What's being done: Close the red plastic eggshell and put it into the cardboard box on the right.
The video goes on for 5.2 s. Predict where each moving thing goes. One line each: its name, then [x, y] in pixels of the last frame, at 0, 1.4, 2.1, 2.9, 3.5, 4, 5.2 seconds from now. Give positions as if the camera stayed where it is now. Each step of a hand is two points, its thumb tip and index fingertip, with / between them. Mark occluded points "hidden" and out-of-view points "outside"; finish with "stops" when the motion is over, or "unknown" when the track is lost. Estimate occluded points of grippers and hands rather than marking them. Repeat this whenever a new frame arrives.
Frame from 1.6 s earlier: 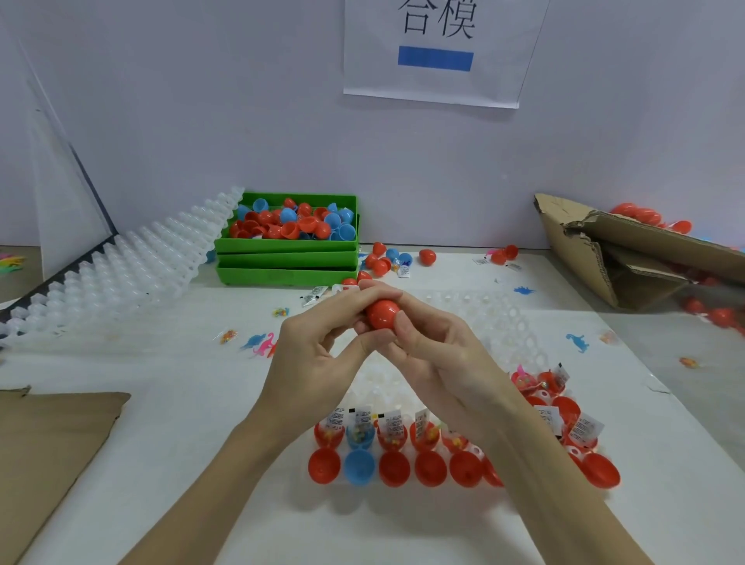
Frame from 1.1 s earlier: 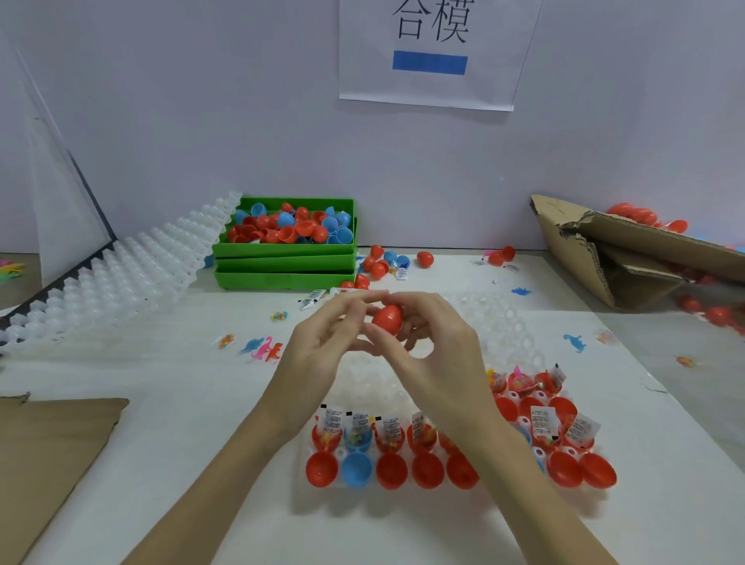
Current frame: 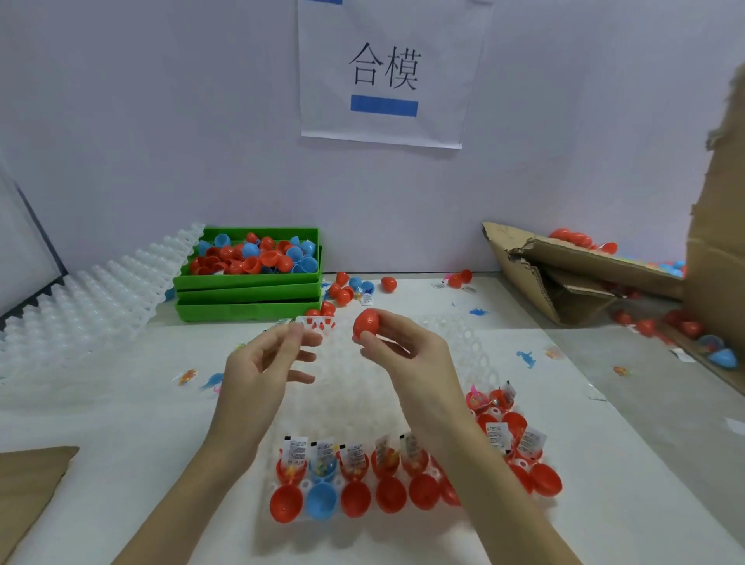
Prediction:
red plastic eggshell with yellow toy: hidden [459, 408] [364, 372] [346, 353] [350, 347] [348, 347] [347, 342]
left hand: [295, 327]/[316, 338] [289, 321]/[313, 359] [384, 396]/[371, 344] [353, 362]/[341, 329] [346, 356]/[344, 321] [338, 352]/[341, 323] [351, 358]/[344, 317]
right hand: [363, 334]/[368, 307] [453, 378]/[445, 383] [371, 350]/[377, 364] [372, 350]/[358, 340] [359, 353]/[360, 325] [352, 354]/[348, 331] [363, 350]/[358, 318]

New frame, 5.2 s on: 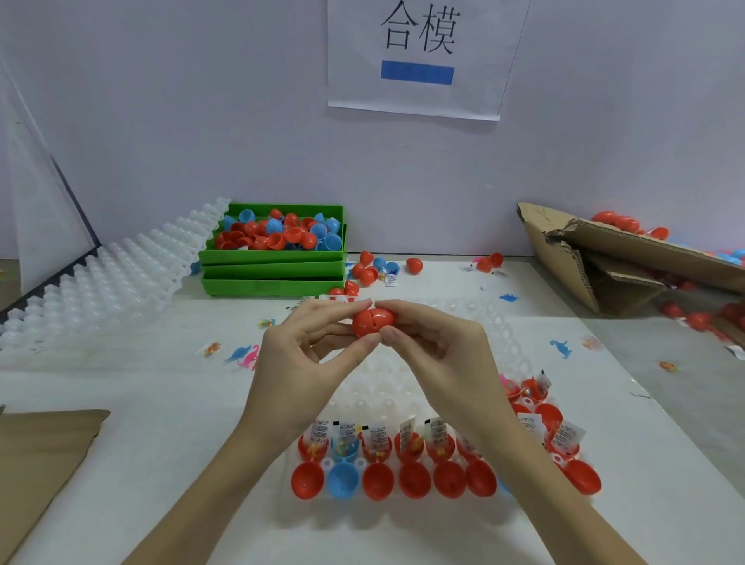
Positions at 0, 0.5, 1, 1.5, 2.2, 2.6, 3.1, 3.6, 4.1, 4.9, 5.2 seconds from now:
left hand: [374, 340]/[369, 297] [367, 324]/[361, 297] [370, 334]/[363, 302] [383, 337]/[371, 309] [385, 335]/[379, 308] [387, 334]/[376, 310] [379, 328]/[371, 310] [392, 346]/[378, 312] [376, 331]/[377, 305] [371, 342]/[362, 297] [374, 343]/[367, 299]
right hand: [387, 332]/[382, 298] [388, 328]/[383, 305] [381, 336]/[377, 298] [379, 343]/[377, 304] [374, 341]/[390, 287] [383, 342]/[380, 292] [375, 334]/[364, 294] [378, 334]/[334, 327] [392, 312]/[343, 320] [386, 322]/[375, 311] [384, 326]/[380, 315]

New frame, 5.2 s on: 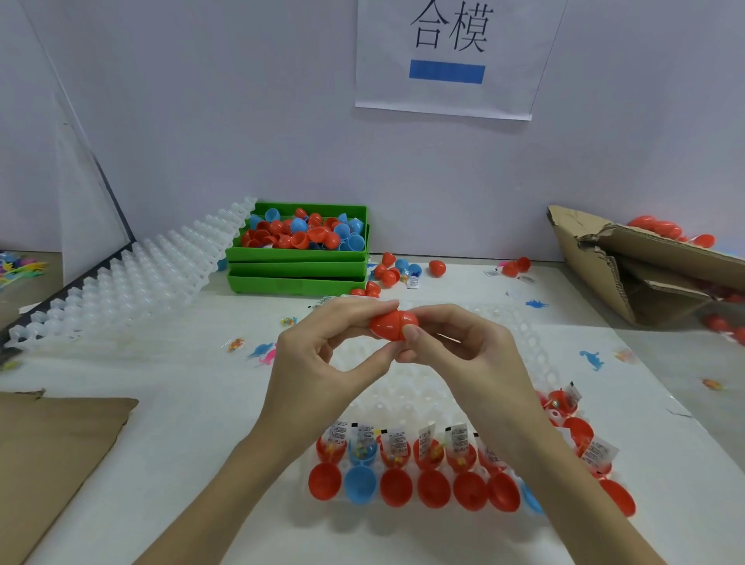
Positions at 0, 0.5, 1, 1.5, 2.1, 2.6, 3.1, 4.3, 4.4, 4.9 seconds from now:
left hand: [396, 346]/[390, 301] [397, 348]/[394, 299] [395, 349]/[396, 298] [397, 341]/[406, 298] [412, 337]/[408, 309] [411, 341]/[412, 299] [395, 343]/[393, 299] [402, 340]/[396, 303] [403, 340]/[403, 301] [380, 321]/[395, 308]
right hand: [406, 329]/[403, 317] [405, 332]/[402, 320] [388, 339]/[392, 336] [406, 321]/[373, 323] [407, 321]/[366, 328] [407, 323]/[370, 321] [408, 324]/[387, 317] [412, 322]/[387, 333] [409, 319]/[395, 323] [378, 353]/[402, 312]

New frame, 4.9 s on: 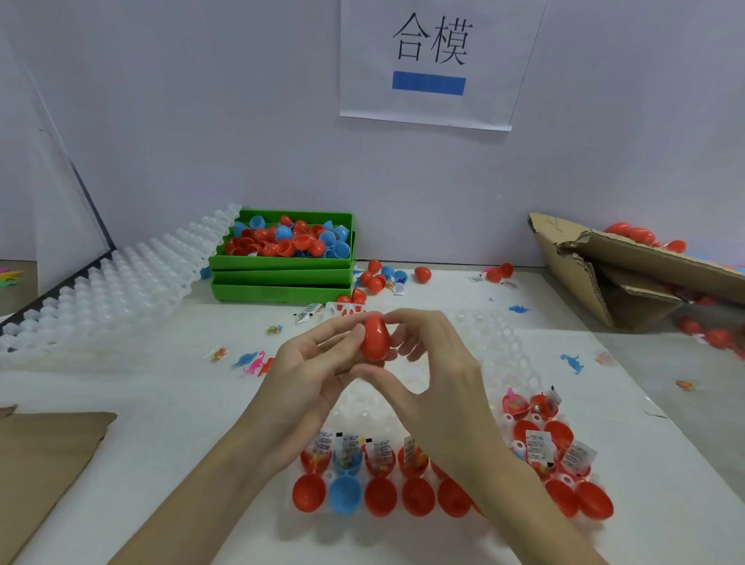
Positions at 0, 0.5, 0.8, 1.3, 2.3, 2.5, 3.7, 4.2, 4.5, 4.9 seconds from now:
left hand: [363, 330]/[378, 316] [361, 327]/[383, 319] [366, 332]/[385, 325] [366, 324]/[393, 319] [364, 327]/[394, 326] [365, 329]/[394, 325] [365, 325]/[399, 334] [367, 332]/[387, 340] [370, 335]/[385, 342] [366, 328]/[376, 332]
right hand: [361, 362]/[385, 321] [378, 352]/[378, 301] [381, 354]/[388, 301] [374, 363]/[388, 305] [378, 362]/[388, 306] [378, 362]/[390, 298] [373, 363]/[382, 308] [378, 361]/[379, 306] [382, 362]/[377, 308] [388, 360]/[382, 302]

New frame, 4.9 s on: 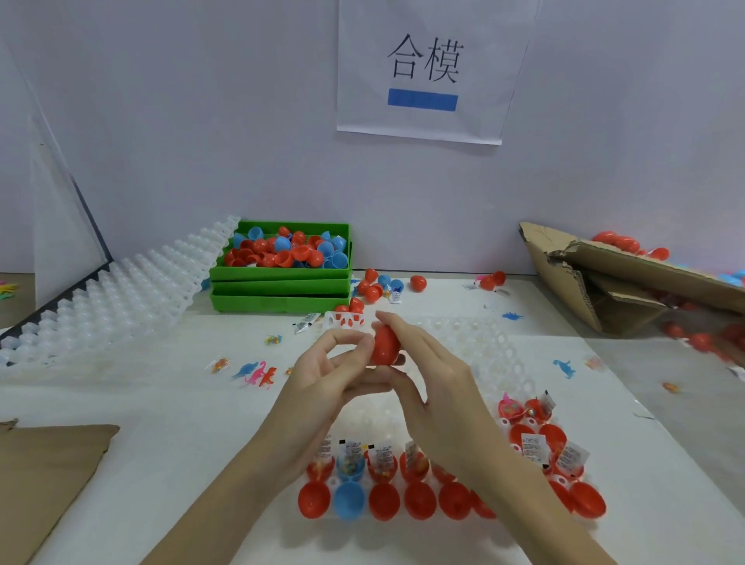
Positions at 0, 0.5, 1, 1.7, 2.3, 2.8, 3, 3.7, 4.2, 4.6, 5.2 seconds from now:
red plastic eggshell with yellow toy: [384, 344] [384, 329] [327, 217] [332, 231] stops
red plastic eggshell with pink toy: [513, 414] [513, 414] [513, 414] [513, 414] [519, 418] [456, 368] [404, 379] [372, 360] [370, 360] [374, 355] [382, 355]
left hand: [369, 336]/[378, 339] [354, 333]/[369, 333] [288, 310]/[315, 329] [301, 318]/[322, 344] [303, 319]/[323, 348] [392, 368]/[383, 351] [429, 421]/[401, 352] [383, 358]/[377, 340] [379, 354]/[369, 351] [386, 367]/[381, 347] [385, 377]/[376, 335]
right hand: [390, 367]/[383, 310] [381, 345]/[377, 308] [331, 235]/[371, 212] [503, 361]/[494, 361] [504, 393]/[499, 392] [456, 344]/[462, 354] [410, 354]/[419, 366] [389, 359]/[379, 343] [386, 353]/[380, 343] [396, 345]/[386, 335] [390, 350]/[386, 335]

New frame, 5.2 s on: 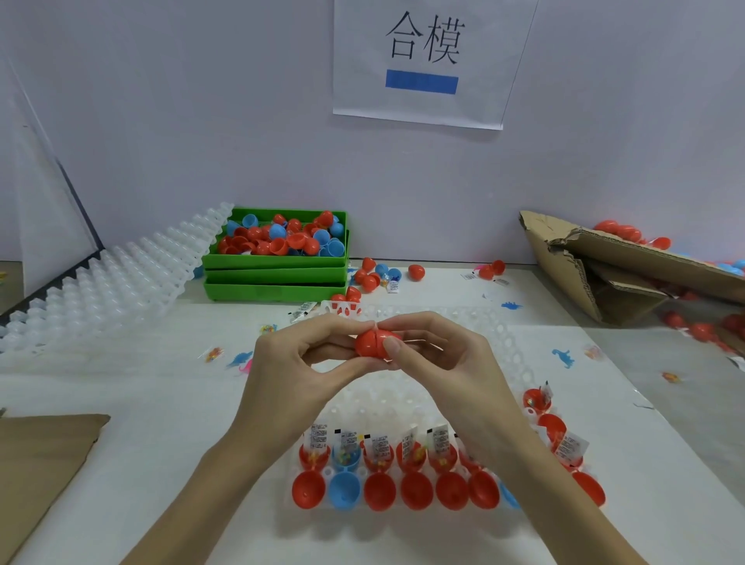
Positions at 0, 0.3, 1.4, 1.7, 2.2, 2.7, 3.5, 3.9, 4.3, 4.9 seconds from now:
red plastic eggshell with pink toy: [377, 344] [378, 341] [386, 348] [379, 348] [380, 348] [384, 343] [383, 345] [390, 336] [502, 211] hidden
left hand: [381, 367]/[371, 324] [380, 361]/[373, 320] [380, 365]/[374, 335] [372, 363]/[373, 333] [396, 362]/[395, 334] [390, 356]/[400, 323] [373, 342]/[378, 346] [358, 333]/[371, 330] [313, 320]/[332, 333] [312, 317]/[328, 333]
right hand: [386, 339]/[381, 323] [390, 337]/[384, 323] [373, 356]/[370, 362] [367, 360]/[362, 326] [387, 342]/[341, 349] [389, 343]/[350, 335] [372, 357]/[384, 330] [388, 355]/[385, 306] [505, 210]/[484, 217] [476, 347]/[468, 347]

